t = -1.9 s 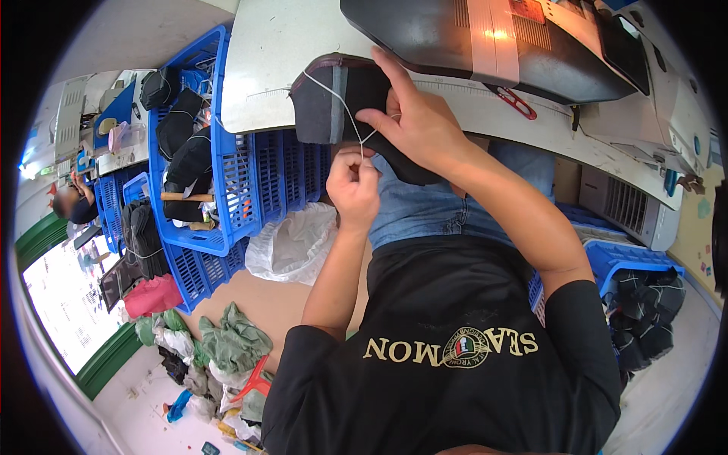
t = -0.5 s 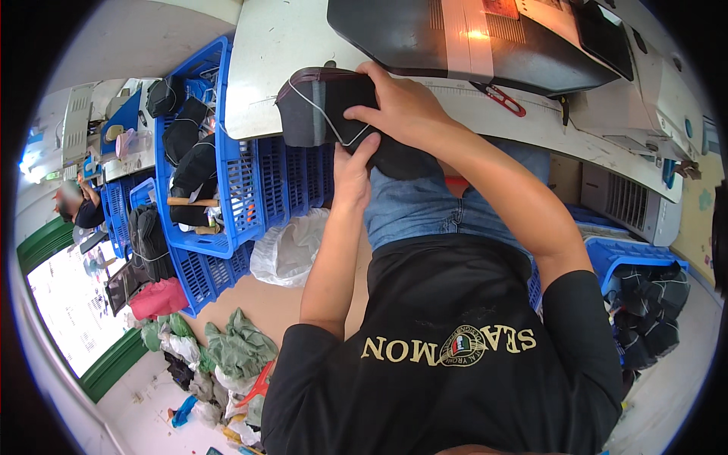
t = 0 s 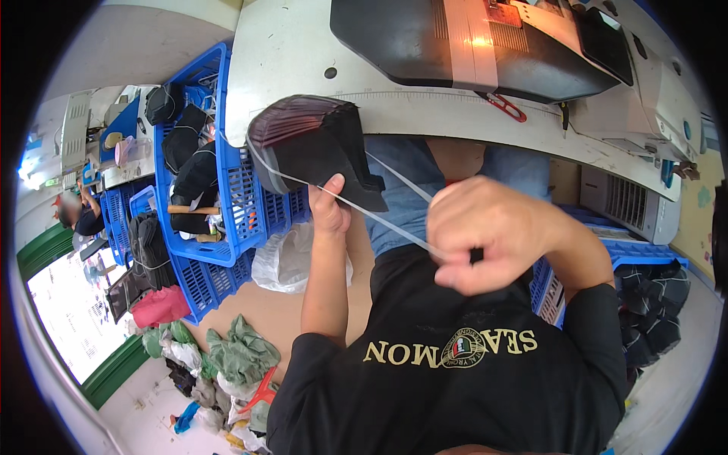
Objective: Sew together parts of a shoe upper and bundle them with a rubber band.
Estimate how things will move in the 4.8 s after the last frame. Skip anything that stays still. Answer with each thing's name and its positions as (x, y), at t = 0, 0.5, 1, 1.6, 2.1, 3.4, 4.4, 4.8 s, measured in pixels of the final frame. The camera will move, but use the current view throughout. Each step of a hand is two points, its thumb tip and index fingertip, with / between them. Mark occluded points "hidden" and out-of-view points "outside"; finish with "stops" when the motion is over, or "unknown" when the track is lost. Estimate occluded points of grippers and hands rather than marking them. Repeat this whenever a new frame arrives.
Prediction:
banded stack of black and maroon shoe uppers: (313, 150) (276, 201) (270, 211) (321, 169) (328, 154) (354, 103) stops
left hand: (341, 178)/(329, 148) (335, 182)/(342, 157) (309, 191)/(288, 160) (327, 203)/(335, 158) (320, 193)/(334, 153) (358, 158)/(354, 161) (332, 155)/(355, 145) (365, 168)/(350, 140)
right hand: (445, 272)/(475, 250) (376, 190)/(361, 176) (367, 132)/(355, 144) (391, 142)/(376, 152) (408, 173)/(403, 181) (385, 173)/(393, 149) (383, 155)/(387, 151) (380, 156)/(382, 144)

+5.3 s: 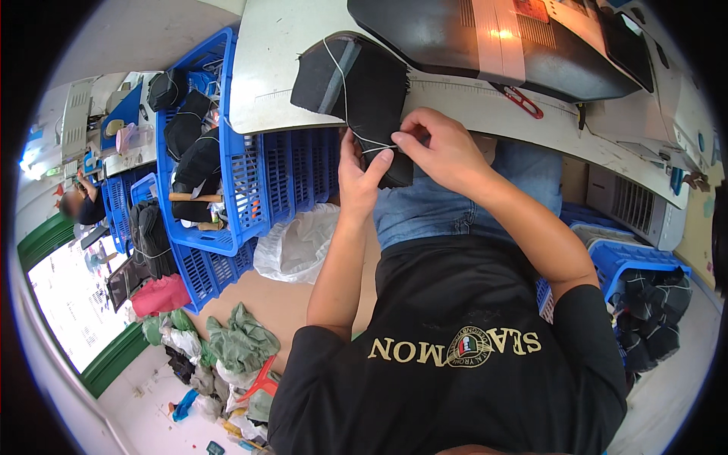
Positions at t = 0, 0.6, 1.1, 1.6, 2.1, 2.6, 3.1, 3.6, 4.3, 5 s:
banded stack of black and maroon shoe uppers: (362, 97) (351, 116) (368, 111) (365, 116) (385, 147) (398, 147) (387, 140) (388, 139) (384, 134) (399, 190)
left hand: (389, 153)/(363, 123) (360, 162)/(371, 131) (384, 160)/(379, 131) (378, 132)/(373, 115) (392, 201)/(375, 158) (386, 198)/(362, 118) (364, 117)/(364, 101) (348, 105)/(365, 98) (341, 145)/(362, 119) (359, 171)/(382, 122)
right hand: (398, 140)/(408, 131) (405, 165)/(406, 151) (412, 159)/(415, 155) (416, 170)/(416, 162) (431, 156)/(423, 96) (424, 153)/(418, 97) (396, 105)/(390, 74) (383, 86)/(383, 73) (422, 119)/(419, 86) (419, 211)/(432, 127)

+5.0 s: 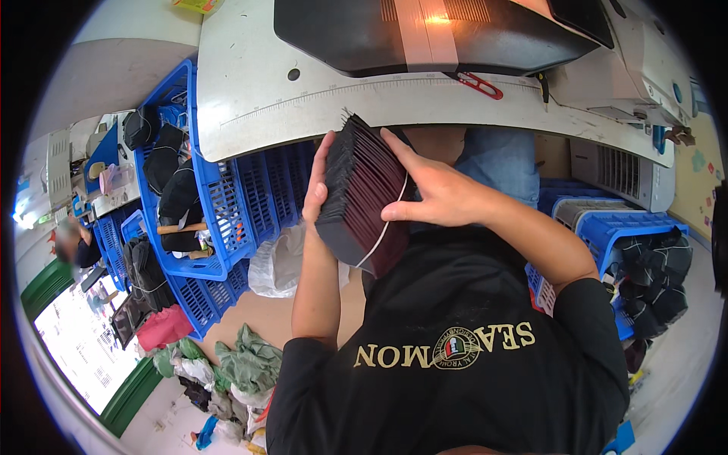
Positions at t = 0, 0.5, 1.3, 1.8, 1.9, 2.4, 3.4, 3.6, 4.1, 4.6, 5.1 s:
banded stack of black and maroon shoe uppers: (364, 196) (370, 168) (346, 178) (348, 185) (348, 185) (365, 171) (472, 196) (618, 214) (655, 319) (635, 340) (639, 315)
banded stack of black and maroon shoe uppers: hidden hidden hidden hidden hidden hidden (656, 359) (656, 359) (656, 359) (647, 367) (641, 373)
left hand: (320, 185)/(340, 131) (305, 194)/(345, 140) (254, 189)/(304, 145) (258, 197)/(310, 151) (256, 199)/(310, 151) (327, 204)/(331, 138) (451, 308)/(459, 176) (474, 253)/(481, 152) (382, 149)/(367, 146) (380, 179)/(365, 182) (377, 172)/(364, 176)
right hand: (385, 214)/(389, 127) (394, 138)/(404, 116) (393, 161)/(394, 147) (405, 129)/(409, 120) (401, 131)/(407, 120) (393, 195)/(406, 120) (554, 256)/(555, 136) (656, 296)/(694, 213) (661, 327)/(676, 326) (647, 365)/(647, 357) (621, 395)/(620, 386)

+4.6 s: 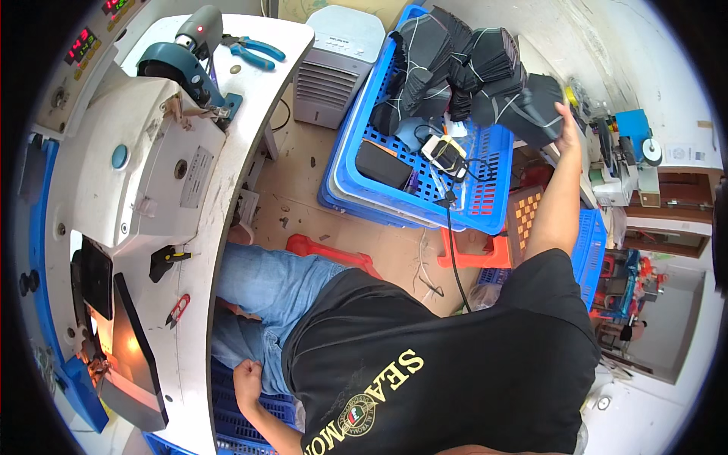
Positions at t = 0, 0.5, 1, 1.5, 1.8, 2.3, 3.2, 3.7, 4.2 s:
banded stack of black and maroon shoe uppers: (523, 109) (496, 97) (496, 97) (496, 97) (496, 97) (496, 97) hidden hidden hidden
banded stack of black and maroon shoe uppers: (554, 121) (563, 115) (553, 96) (548, 95) (550, 97) (550, 103) hidden hidden hidden
left hand: (257, 362)/(257, 374) (252, 360)/(252, 371) (250, 359)/(250, 371) (249, 359)/(250, 372) (248, 361)/(249, 375) (250, 359)/(252, 373) outside outside outside
right hand: (557, 103)/(549, 97) (583, 139)/(572, 133) (564, 98)/(551, 108) (538, 94)/(565, 92) (542, 90)/(565, 94) (532, 104)/(549, 99) (303, 281)/(309, 258) (298, 289)/(308, 263) (283, 308)/(288, 287)

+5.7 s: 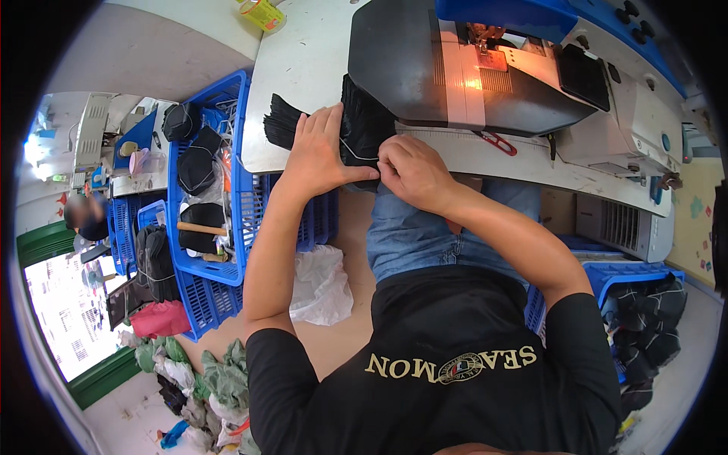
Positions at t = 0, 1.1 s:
tied bundle of black fabric pieces: (339, 131) (354, 146)
left hand: (371, 172)/(337, 102) (345, 198)/(360, 123)
right hand: (381, 166)/(383, 159) (430, 114)/(430, 117)

